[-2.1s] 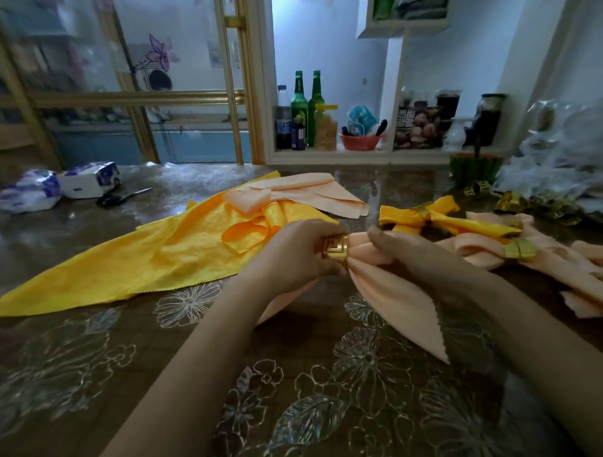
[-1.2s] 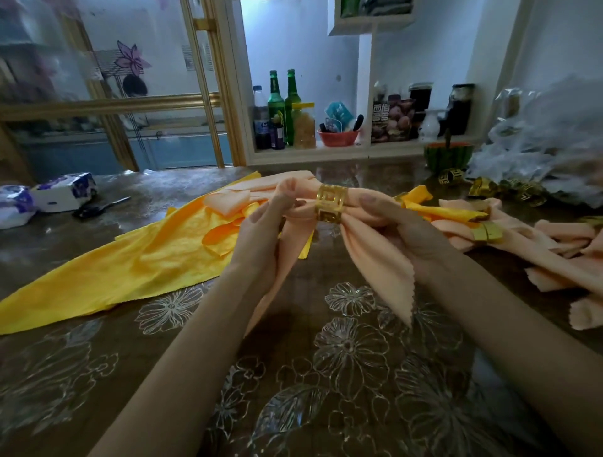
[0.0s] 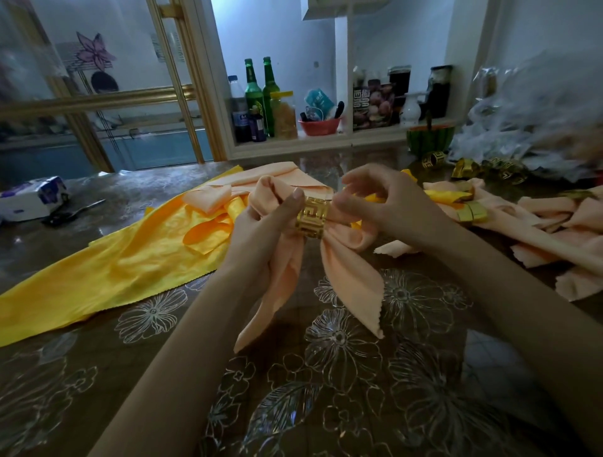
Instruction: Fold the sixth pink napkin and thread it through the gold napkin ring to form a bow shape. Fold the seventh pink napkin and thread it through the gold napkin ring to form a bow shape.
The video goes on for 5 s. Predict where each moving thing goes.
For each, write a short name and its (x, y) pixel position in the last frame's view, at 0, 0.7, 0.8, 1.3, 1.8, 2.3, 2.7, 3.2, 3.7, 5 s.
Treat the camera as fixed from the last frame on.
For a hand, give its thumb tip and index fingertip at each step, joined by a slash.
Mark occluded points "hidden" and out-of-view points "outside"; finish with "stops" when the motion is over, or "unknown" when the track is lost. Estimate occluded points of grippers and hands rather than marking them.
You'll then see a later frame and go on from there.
pink cloth napkin: (334, 234) (336, 257) (338, 257) (326, 221) (348, 232) (333, 224) (350, 229) (500, 235) (512, 245) (435, 258)
gold napkin ring: (313, 217) (321, 219) (322, 221) (301, 206) (323, 221) (309, 208) (318, 221) (466, 236) (475, 243) (477, 239)
pink cloth napkin: (247, 184) (247, 184) (247, 184) (247, 184) (247, 184) (247, 184) (247, 184) (247, 184) (247, 184) (273, 174)
left hand: (306, 194)/(304, 193) (310, 200)/(310, 212) (310, 201)/(310, 213) (295, 184)/(302, 201) (326, 230)/(320, 219) (312, 209)/(306, 204) (324, 224)/(321, 224) (462, 228)/(432, 238) (449, 256)/(431, 261) (191, 156)/(190, 155)
right hand: (329, 198)/(335, 186) (307, 229)/(309, 201) (307, 237)/(311, 204) (333, 196)/(324, 202) (342, 201)/(345, 200) (329, 197)/(317, 206) (336, 208)/(343, 198) (479, 216)/(502, 203) (517, 247)/(519, 210) (259, 250)/(252, 224)

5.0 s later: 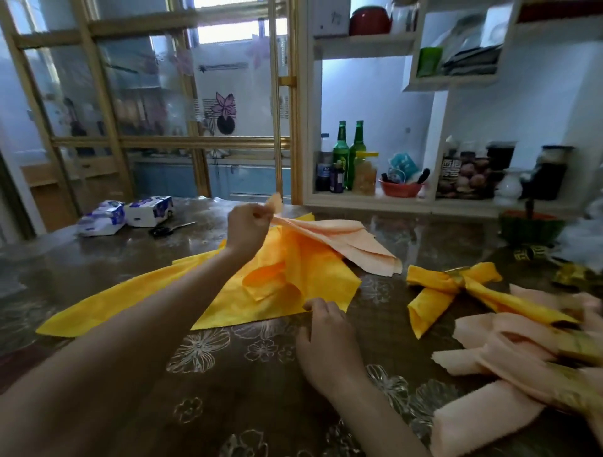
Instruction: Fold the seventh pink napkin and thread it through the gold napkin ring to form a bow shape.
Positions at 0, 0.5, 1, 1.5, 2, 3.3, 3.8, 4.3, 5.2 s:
pink cloth napkin: (337, 237) (209, 363) (187, 386) (196, 365) (218, 391) (230, 354) (204, 364) (233, 334) (205, 381)
left hand: (267, 209)/(268, 207) (12, 345)/(26, 324) (128, 358)/(145, 357) (180, 222)/(177, 224) (184, 440)/(206, 387) outside/(216, 398) unknown
right hand: (304, 315)/(305, 286) (250, 373)/(259, 350) (197, 408)/(202, 401) (201, 395)/(214, 394) (295, 399)/(297, 376) outside/(231, 455) outside/(216, 419) (359, 306)/(379, 314) (194, 427)/(217, 373)

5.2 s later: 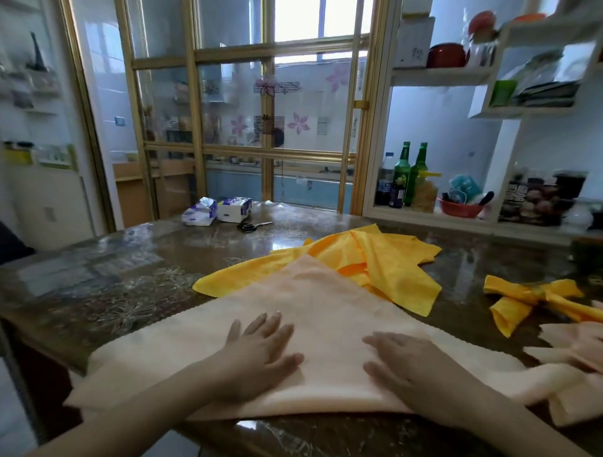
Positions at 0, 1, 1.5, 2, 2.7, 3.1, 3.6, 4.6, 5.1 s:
pink cloth napkin: (320, 344) (301, 334) (321, 344) (317, 339) (319, 342) (324, 331) (306, 340) (307, 342) (315, 341)
left hand: (309, 353)/(295, 320) (203, 313)/(178, 307) (218, 314)/(208, 318) (208, 288)/(206, 281) (326, 360)/(315, 320) (323, 360)/(323, 328) (105, 329)/(104, 306) (313, 259)/(305, 265) (309, 255)/(315, 257)
right hand: (357, 357)/(350, 331) (411, 332)/(431, 330) unknown

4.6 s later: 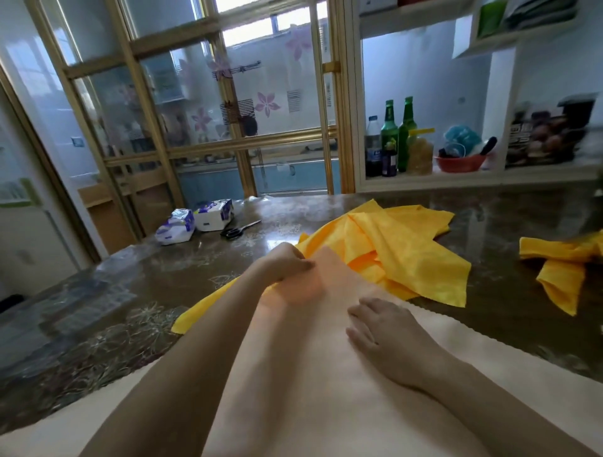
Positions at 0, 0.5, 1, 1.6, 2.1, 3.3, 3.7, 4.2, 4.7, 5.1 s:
pink cloth napkin: (325, 367) (335, 365) (323, 384) (320, 387) (325, 398) (326, 395) (322, 398) (324, 404) (324, 398) (327, 402)
left hand: (312, 262)/(305, 270) (307, 258)/(315, 260) (313, 304)/(321, 301) (305, 300)/(313, 294) (314, 305)/(310, 295) (313, 303)/(321, 300) (311, 305)/(317, 307) (315, 317)/(315, 320) (309, 311)/(321, 303) (316, 316)/(321, 315)
right hand: (344, 318)/(340, 296) (374, 283)/(373, 261) (336, 295)/(338, 282) (350, 298)/(340, 294) (336, 301)/(340, 297) (338, 298)/(332, 296) (346, 299)/(343, 290) (348, 310)/(342, 317) (339, 312)/(339, 305) (341, 318)/(334, 316)

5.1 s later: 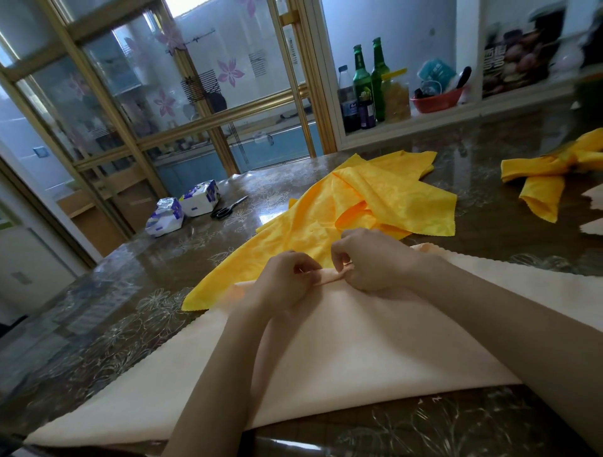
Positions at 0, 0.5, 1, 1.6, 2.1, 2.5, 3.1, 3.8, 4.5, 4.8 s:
pink cloth napkin: (339, 344) (345, 341) (352, 340) (352, 346) (352, 342) (351, 345) (344, 347) (353, 353) (362, 356) (369, 366)
left hand: (317, 271)/(321, 270) (319, 280)/(318, 276) (317, 277)/(317, 262) (319, 293)/(329, 293) (321, 286)/(325, 282) (325, 292)/(327, 293) (329, 293)/(321, 298) (316, 322)/(319, 316) (329, 322)/(331, 320) (333, 342)/(337, 328)
right hand: (340, 267)/(333, 267) (327, 276)/(339, 271) (347, 279)/(348, 272) (353, 281)/(348, 282) (349, 276)/(345, 271) (367, 290)/(356, 286) (346, 289)/(353, 290) (379, 309)/(369, 313) (387, 321)/(379, 322) (401, 347)/(383, 338)

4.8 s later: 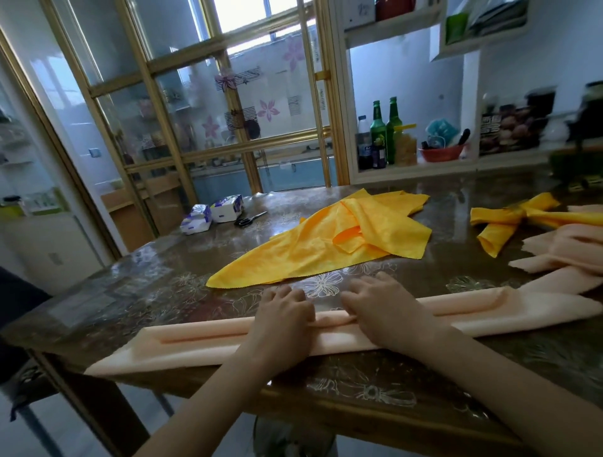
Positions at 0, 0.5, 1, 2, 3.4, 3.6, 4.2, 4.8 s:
pink cloth napkin: (334, 332) (334, 331) (334, 330) (354, 340) (366, 348) (362, 356) (331, 340) (362, 312)
left hand: (312, 311)/(317, 306) (316, 314)/(314, 308) (314, 316)/(319, 311) (363, 288)/(350, 292) (375, 296)/(372, 346) (366, 335)/(364, 343) (301, 320)/(305, 318) (339, 314)/(314, 320)
right hand: (359, 321)/(347, 312) (355, 307)/(343, 301) (346, 313)/(339, 314) (346, 390)/(339, 316) (381, 353)/(392, 366) (330, 428)/(343, 439) (344, 341)/(335, 326) (385, 297)/(376, 290)

